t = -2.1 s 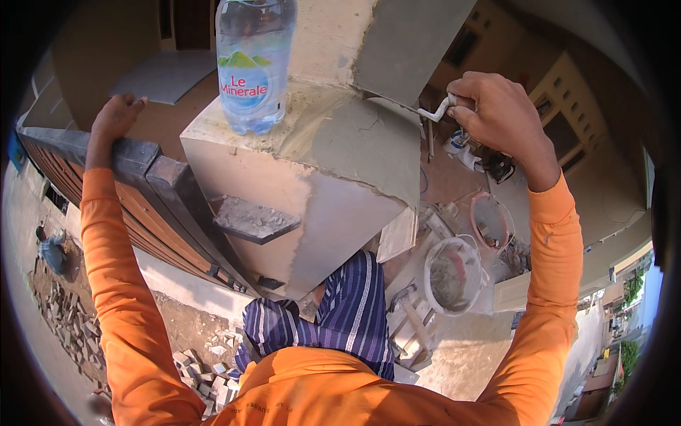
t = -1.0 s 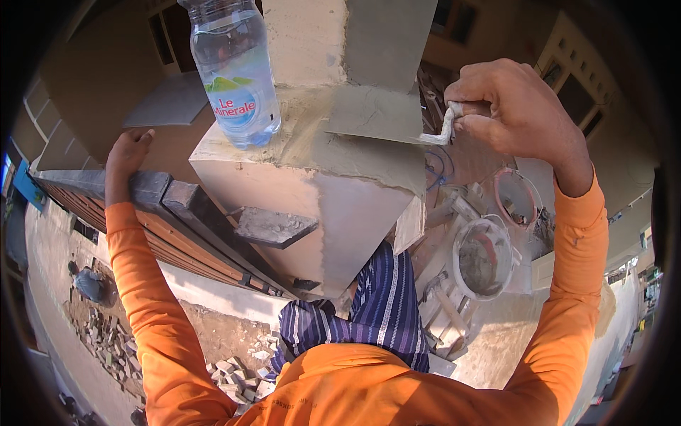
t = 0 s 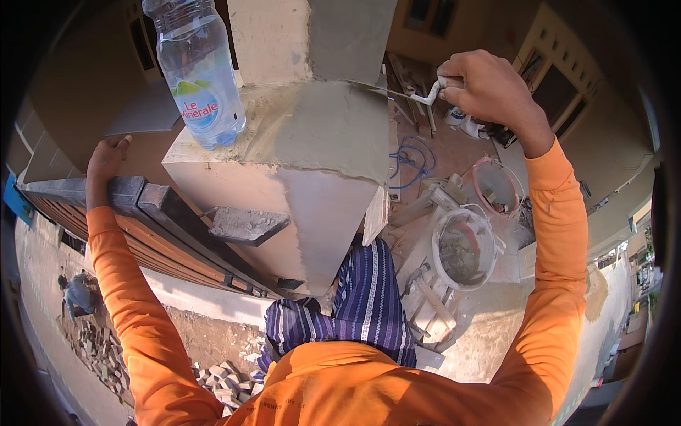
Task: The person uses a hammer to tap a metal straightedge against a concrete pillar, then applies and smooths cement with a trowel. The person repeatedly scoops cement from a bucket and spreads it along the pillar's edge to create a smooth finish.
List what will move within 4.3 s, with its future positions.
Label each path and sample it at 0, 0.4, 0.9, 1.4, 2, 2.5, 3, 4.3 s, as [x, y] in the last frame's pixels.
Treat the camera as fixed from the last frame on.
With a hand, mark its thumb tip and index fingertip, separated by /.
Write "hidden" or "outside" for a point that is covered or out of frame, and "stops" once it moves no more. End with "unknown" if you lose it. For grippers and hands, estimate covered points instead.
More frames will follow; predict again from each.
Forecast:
pointed metal trowel: [404, 96] [402, 144] [412, 137] [416, 109] [416, 110] [421, 185] [378, 94] [357, 169]
right hand: [459, 88]/[457, 84] [463, 132]/[456, 112] [471, 131]/[468, 118] [455, 111]/[456, 99] [472, 109]/[465, 98] [491, 173]/[484, 154] [429, 84]/[426, 78] [437, 135]/[432, 117]

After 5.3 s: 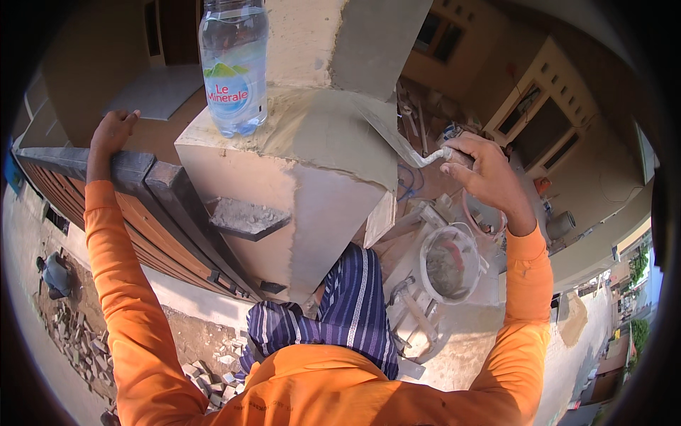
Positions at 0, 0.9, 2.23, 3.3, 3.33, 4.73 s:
pointed metal trowel: [404, 150] [462, 207] [442, 92] [383, 70] stops
right hand: [449, 169]/[447, 151] [506, 221]/[503, 201] [482, 129]/[483, 113] [424, 88]/[433, 84] stops

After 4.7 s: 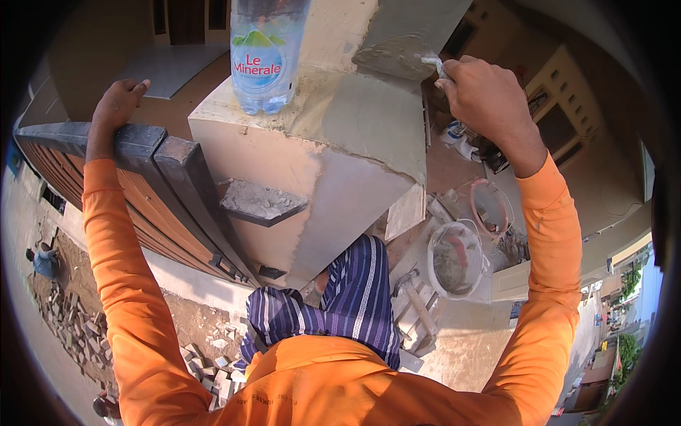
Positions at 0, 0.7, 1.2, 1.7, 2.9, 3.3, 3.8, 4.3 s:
pointed metal trowel: [410, 59] [408, 67] [425, 71] [410, 63] [465, 132] [422, 231] [421, 180] [397, 114]
left hand: [146, 81]/[135, 96] [145, 84]/[133, 103] [144, 84]/[135, 100] [143, 84]/[132, 102] [137, 84]/[127, 101] [126, 86]/[118, 102] stops
right hand: [451, 82]/[459, 82] [451, 93]/[451, 91] [458, 99]/[466, 101] [443, 90]/[453, 92] [495, 180]/[489, 170] [432, 261]/[422, 254] [419, 235]/[423, 213] [396, 165]/[409, 140]

